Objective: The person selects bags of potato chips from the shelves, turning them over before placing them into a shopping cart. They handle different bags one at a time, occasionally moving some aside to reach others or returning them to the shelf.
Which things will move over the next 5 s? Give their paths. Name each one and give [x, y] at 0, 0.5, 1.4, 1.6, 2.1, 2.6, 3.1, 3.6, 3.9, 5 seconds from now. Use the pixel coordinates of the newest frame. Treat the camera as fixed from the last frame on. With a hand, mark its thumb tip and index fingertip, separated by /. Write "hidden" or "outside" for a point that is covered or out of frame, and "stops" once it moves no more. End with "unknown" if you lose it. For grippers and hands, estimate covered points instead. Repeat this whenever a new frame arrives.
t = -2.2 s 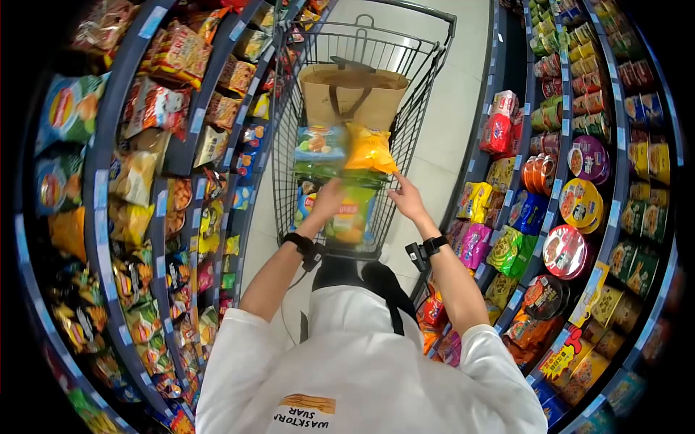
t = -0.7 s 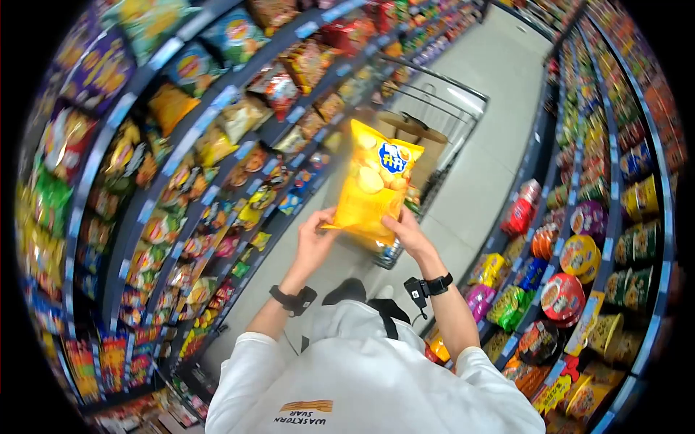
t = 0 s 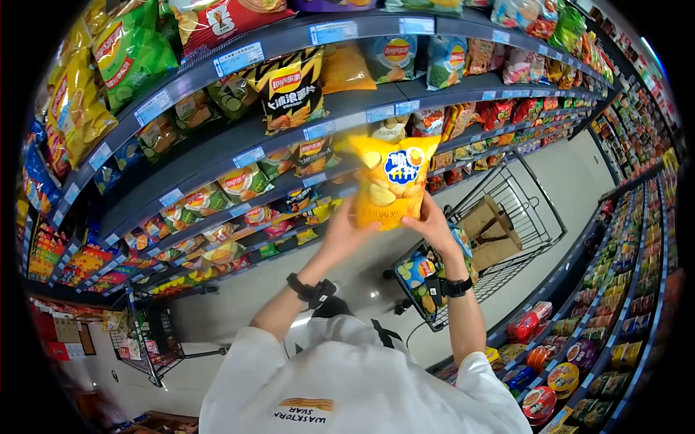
yellow chip bag: [391, 181] [379, 103] [356, 76] stops
green Lay's chip bag: [430, 297] [430, 297] [430, 297] [430, 297] [430, 297] [430, 297] [430, 297] [430, 297] [430, 297] [452, 276]
left hand: [375, 225]/[364, 195] [366, 143]/[354, 121] [361, 102]/[332, 80] [360, 100]/[330, 81] [368, 107]/[341, 84] [393, 168]/[391, 155] [408, 304]/[408, 305] [410, 331]/[410, 331] [422, 302]/[422, 299] [445, 282]/[440, 281]
right hand: [403, 219]/[407, 187] [392, 129]/[401, 106] [366, 78]/[367, 70] [365, 79]/[365, 72] [377, 86]/[388, 69] [406, 135]/[406, 121] [423, 306]/[423, 302] [426, 345]/[424, 340] [449, 323]/[446, 319] [457, 285]/[460, 284]

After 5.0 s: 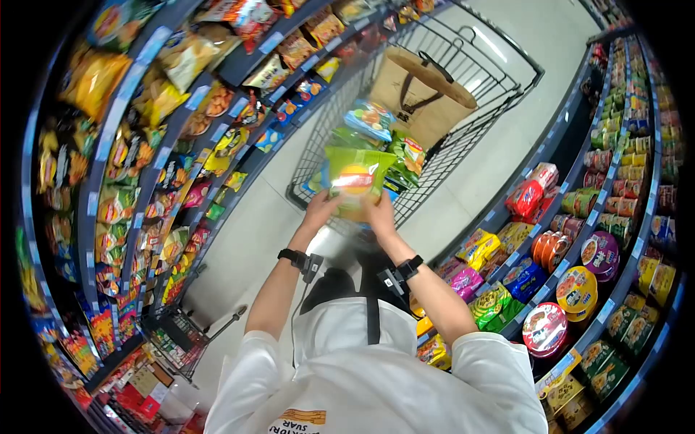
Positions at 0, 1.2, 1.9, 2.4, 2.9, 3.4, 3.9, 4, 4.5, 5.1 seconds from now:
green Lay's chip bag: [355, 182] [167, 333] [137, 325] [73, 273] [53, 229] [63, 204] [61, 208] [59, 212] [61, 207] [56, 205]
left hand: [343, 198]/[341, 194] [181, 344]/[176, 325] [149, 335]/[148, 319] [88, 287]/[83, 278] [63, 233]/[63, 226] [67, 199]/[66, 193] [64, 201]/[63, 196] [62, 205]/[60, 200] [65, 199]/[62, 195] [62, 205]/[58, 202]
right hand: [362, 197]/[371, 190] [183, 343]/[175, 323] [145, 332]/[140, 314] [80, 269]/[69, 250] [59, 235]/[44, 220] [69, 215]/[56, 204] [67, 217]/[54, 205] [65, 220]/[51, 209] [67, 216]/[52, 203] [71, 217]/[57, 202]

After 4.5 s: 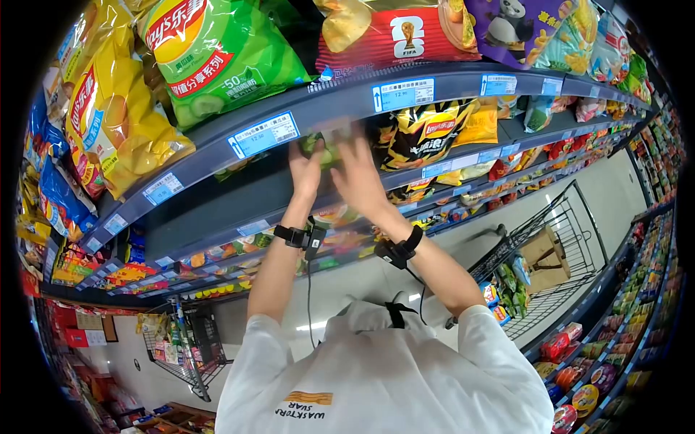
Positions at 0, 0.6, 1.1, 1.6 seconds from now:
green Lay's chip bag: [324, 146] [333, 140] [342, 136] hidden
left hand: [321, 142]/[307, 130] [325, 147]/[301, 129] [339, 227]/[334, 221] [431, 332]/[434, 336]
right hand: [337, 171]/[339, 131] [361, 183]/[365, 147] [398, 246]/[397, 225] [459, 344]/[464, 334]

